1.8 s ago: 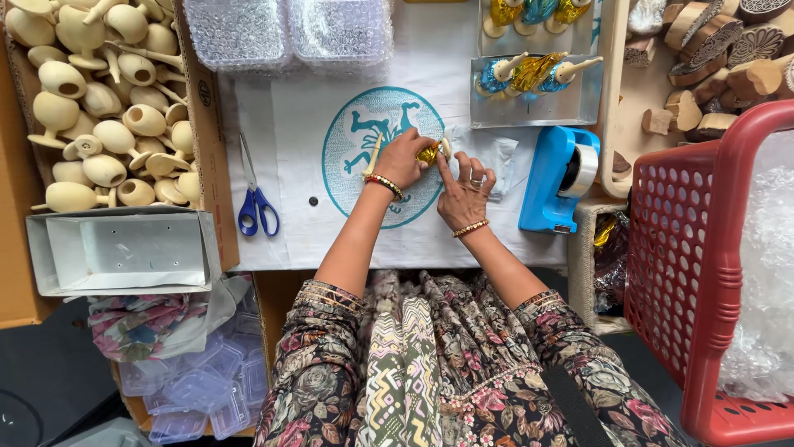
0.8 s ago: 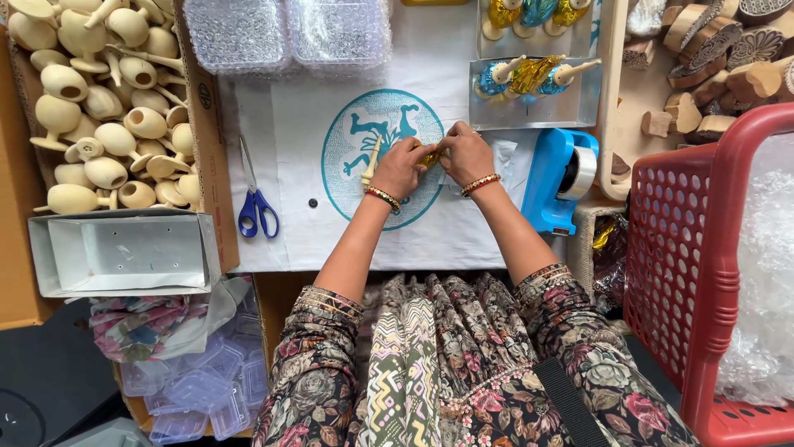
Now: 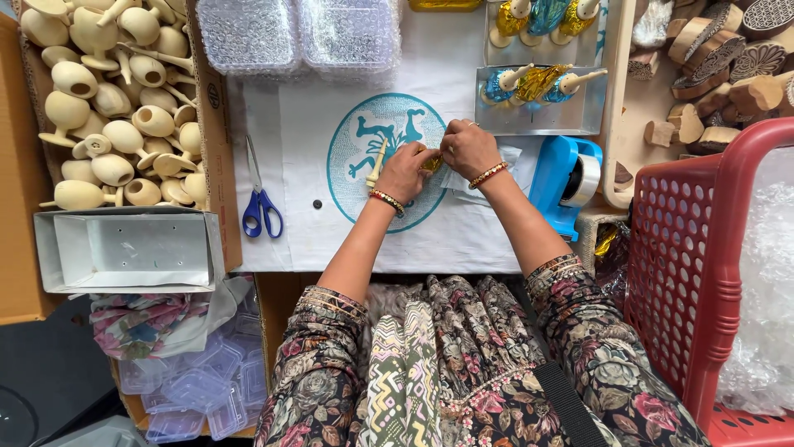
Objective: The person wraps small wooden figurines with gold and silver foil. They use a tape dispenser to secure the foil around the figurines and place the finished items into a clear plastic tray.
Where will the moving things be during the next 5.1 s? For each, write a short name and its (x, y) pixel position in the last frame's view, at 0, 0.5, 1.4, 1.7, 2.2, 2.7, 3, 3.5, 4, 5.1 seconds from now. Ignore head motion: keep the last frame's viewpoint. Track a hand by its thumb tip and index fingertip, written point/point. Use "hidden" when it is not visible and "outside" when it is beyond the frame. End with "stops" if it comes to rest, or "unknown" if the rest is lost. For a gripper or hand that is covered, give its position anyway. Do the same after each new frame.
gold and silver foil sheet: (612, 246) (612, 246) (612, 246) (612, 246) (612, 246) (612, 246) (612, 246) (612, 246) (612, 246) (518, 150)
strip of clear tape: hidden hidden hidden hidden hidden hidden hidden (570, 211) (564, 246) hidden
right hand: (443, 151)/(445, 152) (453, 164)/(439, 138) (445, 155)/(444, 153) (444, 156)/(446, 155) (454, 185)/(442, 156) (556, 227)/(555, 217) (554, 223)/(556, 219) (568, 224)/(568, 222) (550, 245)/(570, 244) (448, 165)/(432, 142)

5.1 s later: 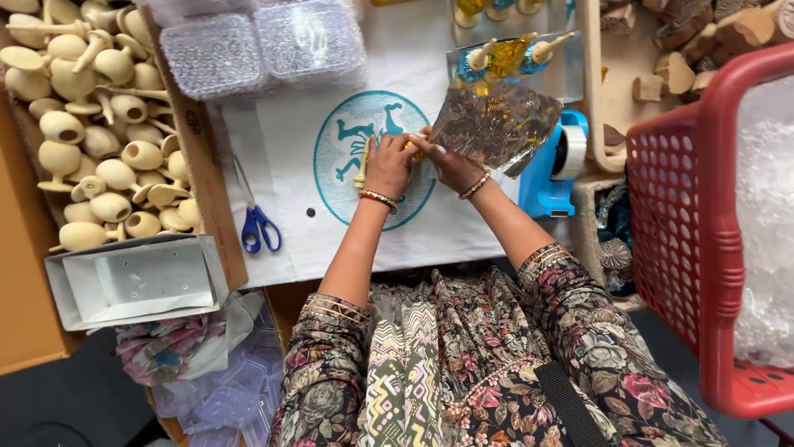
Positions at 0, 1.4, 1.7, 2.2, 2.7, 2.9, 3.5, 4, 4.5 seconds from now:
wooden goblet figurine in gold foil: (412, 151) (396, 150) (416, 147) (413, 142) (405, 147) (413, 147) stops
gold and silver foil sheet: (494, 127) (597, 137) (660, 208) (637, 225) (624, 234) stops
left hand: (411, 159)/(418, 144) (555, 187)/(570, 176) (628, 239)/(632, 230) (596, 247)/(608, 242) (395, 137)/(402, 126) (423, 156)/(409, 108) (424, 154)/(423, 139) stops
right hand: (433, 153)/(411, 133) (429, 133)/(398, 112) (438, 132)/(416, 114) (441, 125)/(423, 105) (420, 140)/(402, 121) (428, 142)/(410, 115) (430, 141)/(413, 112) (442, 155)/(430, 126) (433, 147)/(425, 135)

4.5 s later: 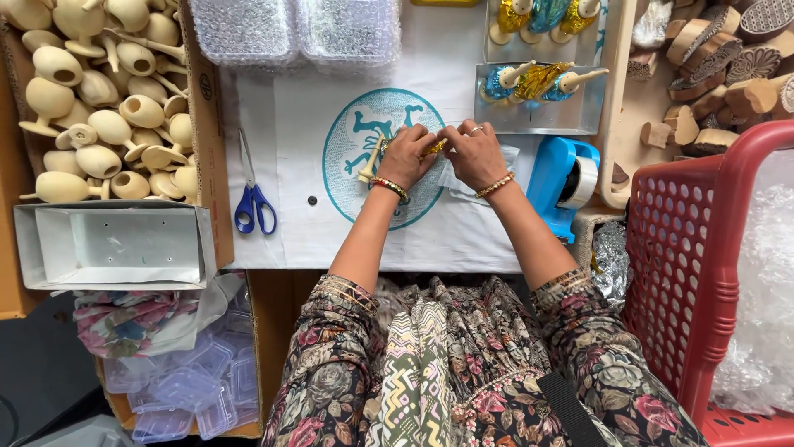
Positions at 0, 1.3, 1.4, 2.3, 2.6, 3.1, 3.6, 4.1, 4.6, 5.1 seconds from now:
right hand: (446, 150)/(441, 137) (442, 152)/(443, 145) (442, 152)/(442, 146) (445, 149)/(443, 138) (451, 154)/(449, 150) (442, 143)/(436, 131) (433, 138)/(431, 125) (452, 145)/(470, 139) (445, 152)/(468, 156) (450, 148)/(473, 146)

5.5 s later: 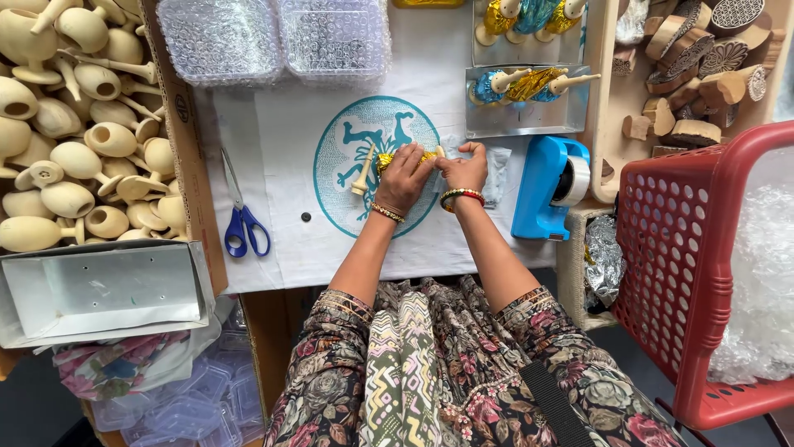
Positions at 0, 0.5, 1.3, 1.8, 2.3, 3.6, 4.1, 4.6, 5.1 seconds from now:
left hand: (427, 167)/(434, 155) (431, 165)/(430, 152) (429, 163)/(426, 148) (428, 164)/(426, 150) (428, 161)/(427, 154) (428, 165)/(426, 152) (428, 163)/(417, 133) (401, 169)/(390, 139) (413, 174)/(414, 153)
right hand: (436, 158)/(461, 150) (435, 156)/(459, 149) (453, 184)/(434, 159) (453, 181)/(431, 153) (450, 182)/(426, 156) (443, 183)/(430, 158) (439, 173)/(426, 139) (415, 175)/(429, 145) (432, 172)/(437, 148)

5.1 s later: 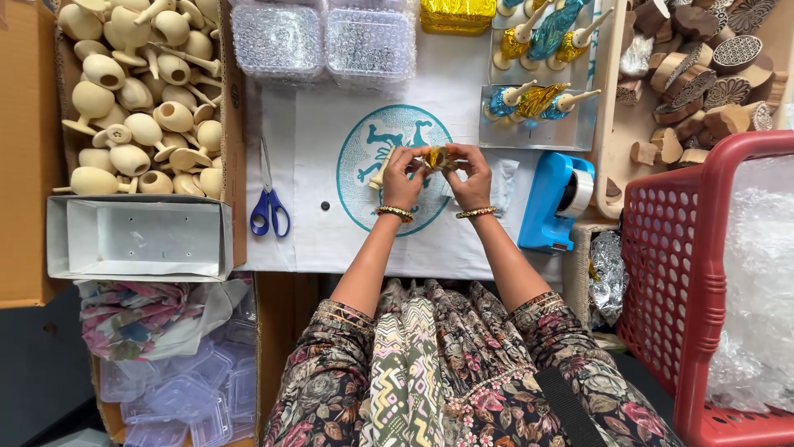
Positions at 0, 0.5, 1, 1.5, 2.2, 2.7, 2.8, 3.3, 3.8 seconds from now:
thin wooden stick with flared end: (381, 170) (381, 170) (381, 170) (381, 170) (383, 161) (387, 153) (417, 168) (441, 141) (440, 139)
left hand: (426, 169)/(429, 149) (426, 159)/(422, 148) (427, 165)/(432, 157) (417, 174)/(419, 151) (386, 168)/(381, 149) (385, 160)/(383, 152) (412, 166)/(412, 156) (432, 166)/(413, 123) (441, 159)/(431, 132)
right hand: (444, 168)/(450, 144) (444, 158)/(442, 150) (446, 161)/(445, 153) (446, 171)/(436, 160) (432, 160)/(441, 143) (439, 166)/(450, 138) (433, 172)/(440, 151) (443, 142)/(441, 137) (437, 140)/(441, 135)

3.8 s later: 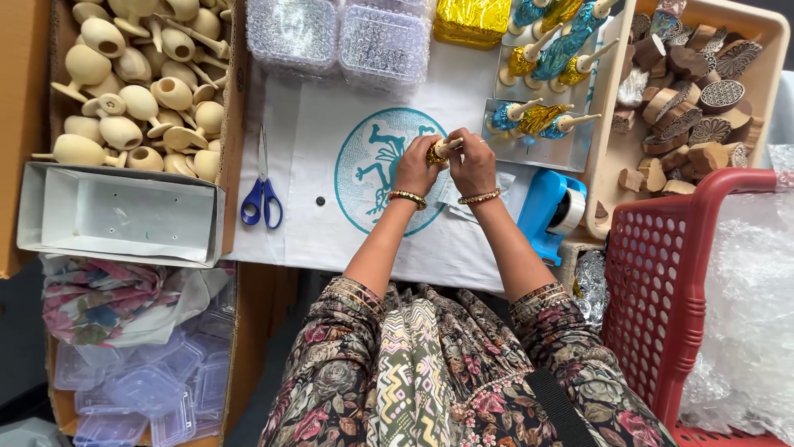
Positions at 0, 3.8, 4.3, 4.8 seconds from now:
wooden goblet figurine in gold foil: (437, 153) (525, 145) stops
thin wooden stick with flared end: (449, 145) (549, 142) stops
right hand: (447, 145)/(452, 141) (465, 225)/(467, 205) (466, 218)/(467, 203) (473, 228)/(473, 214)

